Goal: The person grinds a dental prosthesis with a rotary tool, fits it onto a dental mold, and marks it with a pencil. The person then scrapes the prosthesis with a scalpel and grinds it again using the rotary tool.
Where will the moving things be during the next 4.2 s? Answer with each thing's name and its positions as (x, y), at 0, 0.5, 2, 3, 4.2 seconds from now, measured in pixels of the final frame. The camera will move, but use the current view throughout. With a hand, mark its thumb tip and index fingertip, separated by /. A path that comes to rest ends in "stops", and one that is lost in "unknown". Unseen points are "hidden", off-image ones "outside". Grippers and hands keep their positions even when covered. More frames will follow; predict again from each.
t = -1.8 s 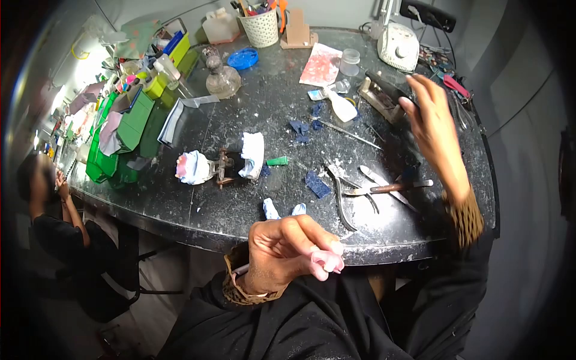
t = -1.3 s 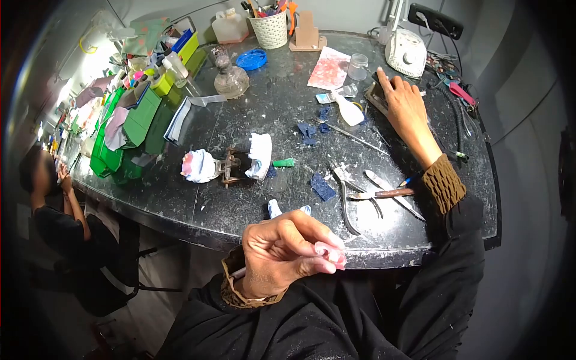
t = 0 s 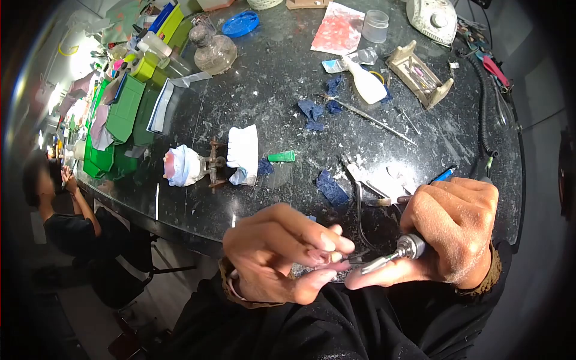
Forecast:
pink dental prosthesis: (329, 261) (335, 272) (339, 242) (343, 239) (345, 248)
corded rotary tool handpiece: (414, 245) (400, 252) (388, 240) (401, 234) (392, 244)
left hand: (336, 266)/(318, 260) (318, 274)/(328, 264) (324, 257)/(324, 250) (326, 251)/(324, 248) (340, 253)/(320, 238)
right hand: (359, 284)/(428, 235) (355, 282)/(410, 234) (345, 265)/(410, 229) (352, 259)/(416, 223) (344, 271)/(399, 235)

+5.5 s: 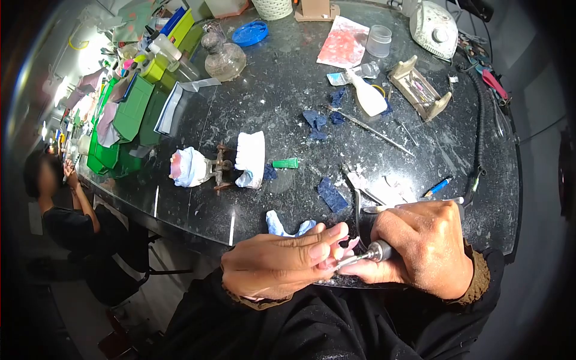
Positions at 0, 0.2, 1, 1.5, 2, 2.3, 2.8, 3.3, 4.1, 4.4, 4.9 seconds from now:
pink dental prosthesis: (342, 252) (346, 252) (344, 250) (354, 284) (360, 276) (362, 270) (362, 265) (362, 262) (360, 253) (357, 251) (358, 247)
corded rotary tool handpiece: (383, 250) (409, 250) (419, 275) (419, 264) (410, 257) (403, 257) (407, 260) (409, 265) (406, 250) (408, 250) (407, 243)
left hand: (338, 262)/(323, 250) (333, 259)/(325, 252) (304, 252)/(307, 244) (345, 288)/(365, 243) (347, 281)/(357, 235) (349, 278)/(363, 234) (353, 274)/(365, 233) (351, 275)/(367, 227) (354, 264)/(367, 230) (354, 257)/(362, 229) (355, 247)/(362, 225)
right hand: (343, 275)/(391, 246) (358, 266)/(386, 238) (365, 259)/(367, 244) (389, 267)/(371, 265) (355, 278)/(390, 249) (349, 283)/(384, 250) (351, 276)/(390, 249) (353, 276)/(395, 242) (366, 263)/(410, 232) (368, 251)/(415, 228) (374, 236)/(422, 228)

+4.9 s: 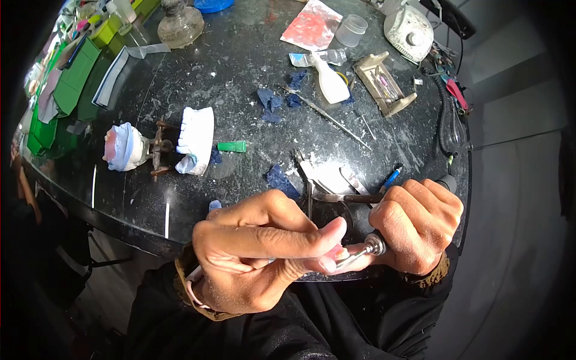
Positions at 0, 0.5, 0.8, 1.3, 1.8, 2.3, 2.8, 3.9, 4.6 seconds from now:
pink dental prosthesis: (336, 255) (336, 249) (335, 248) (339, 235) (343, 244) (329, 252) (327, 246) (332, 243) (341, 306)
corded rotary tool handpiece: (377, 244) (376, 240) (373, 242) (415, 241) (414, 255) (399, 267) (366, 248) (379, 254) (429, 282)
left hand: (330, 253)/(343, 231) (326, 252)/(339, 235) (323, 252)/(335, 231) (326, 253)/(321, 237) (320, 257)/(304, 209) (329, 260)/(323, 241) (342, 272)/(292, 262) (328, 251)/(323, 244) (353, 301)/(331, 296)
right hand: (340, 235)/(392, 229) (338, 241)/(393, 224) (345, 232)/(395, 229) (347, 243)/(364, 221) (350, 254)/(359, 225) (356, 257)/(353, 217) (322, 267)/(388, 239) (333, 268)/(373, 238) (352, 310)/(372, 252)

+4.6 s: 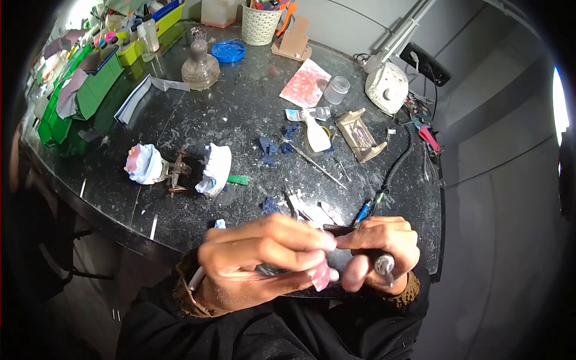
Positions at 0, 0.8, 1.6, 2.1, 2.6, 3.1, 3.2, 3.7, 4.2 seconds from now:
pink dental prosthesis: (320, 274) (336, 267) (334, 269) (332, 268) (330, 257) (322, 253) (317, 252) (308, 244) (311, 251)
corded rotary tool handpiece: (384, 263) (355, 260) (357, 261) (353, 263) (354, 256) (374, 269) (372, 274) (338, 252) (329, 262)
left hand: (329, 276)/(312, 261) (324, 266)/(329, 256) (321, 268)/(327, 252) (320, 279)/(324, 258) (317, 268)/(323, 243) (309, 257)/(312, 229) (309, 256)/(314, 229) (304, 250)/(314, 228) (305, 256)/(317, 235)
right hand: (329, 287)/(339, 242) (319, 285)/(338, 253) (314, 285)/(341, 252) (316, 288)/(338, 256) (315, 271)/(348, 243) (322, 263)/(327, 248) (316, 271)/(337, 244) (302, 268)/(339, 240) (303, 270)/(336, 247)

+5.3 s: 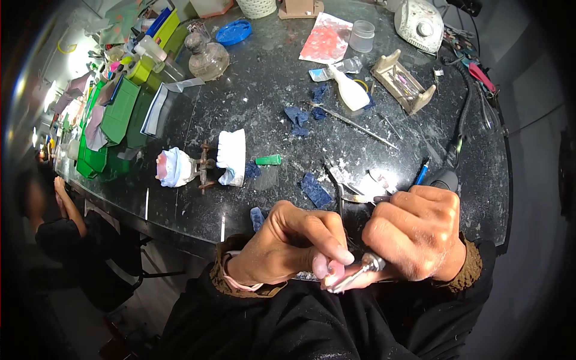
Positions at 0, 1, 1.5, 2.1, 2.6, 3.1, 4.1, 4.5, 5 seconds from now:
pink dental prosthesis: (331, 271) (330, 266) (332, 267) (335, 263) (342, 252) (339, 263) (353, 249) (354, 249) (347, 249)
corded rotary tool handpiece: (374, 261) (398, 245) (377, 254) (380, 255) (438, 261) (436, 260) (391, 245) stops
left hand: (323, 271)/(341, 259) (336, 287)/(324, 267) (344, 293)/(312, 274) (344, 286)/(314, 274) (335, 262)/(319, 256) (340, 266)/(308, 258) (338, 263)/(295, 222) (336, 260)/(290, 212) (334, 265)/(299, 206)
right hand: (349, 261)/(388, 240) (344, 282)/(395, 241) (340, 288)/(384, 249) (346, 280)/(389, 247) (362, 264)/(366, 246) (366, 257)/(371, 251) (353, 263)/(420, 229) (352, 260)/(421, 227) (349, 260)/(421, 224)

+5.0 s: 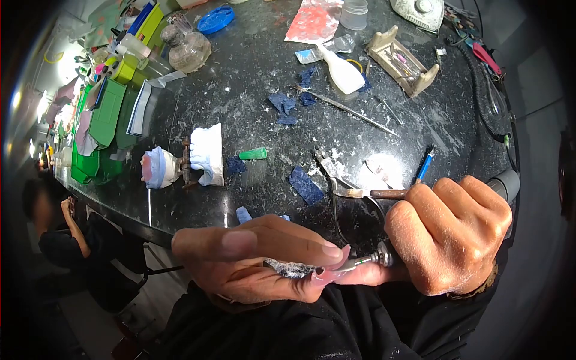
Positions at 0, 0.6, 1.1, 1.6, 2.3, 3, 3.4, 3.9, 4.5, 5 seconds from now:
pink dental prosthesis: (332, 269) (341, 261) (344, 260) (345, 259) (333, 258) (307, 269) (312, 267) (317, 264) (321, 259) (322, 252)
corded rotary tool handpiece: (387, 254) (398, 253) (388, 253) (385, 260) (417, 272) (387, 253) (376, 249) (374, 248) (379, 245) (379, 239)
left hand: (321, 279)/(262, 228) (335, 279)/(255, 272) (325, 281)/(255, 280) (332, 278)/(242, 282) (323, 292)/(297, 210) (320, 254)/(323, 248) (322, 247)/(321, 244) (332, 249)/(324, 240) (324, 247)/(327, 231) (331, 246)/(332, 228)
right hand: (339, 272)/(425, 233) (352, 261)/(430, 223) (345, 261)/(425, 231) (347, 265)/(423, 240) (368, 248)/(357, 263) (328, 277)/(410, 239) (329, 267)/(401, 229) (340, 249)/(400, 225) (339, 258)/(402, 212) (341, 256)/(405, 218)

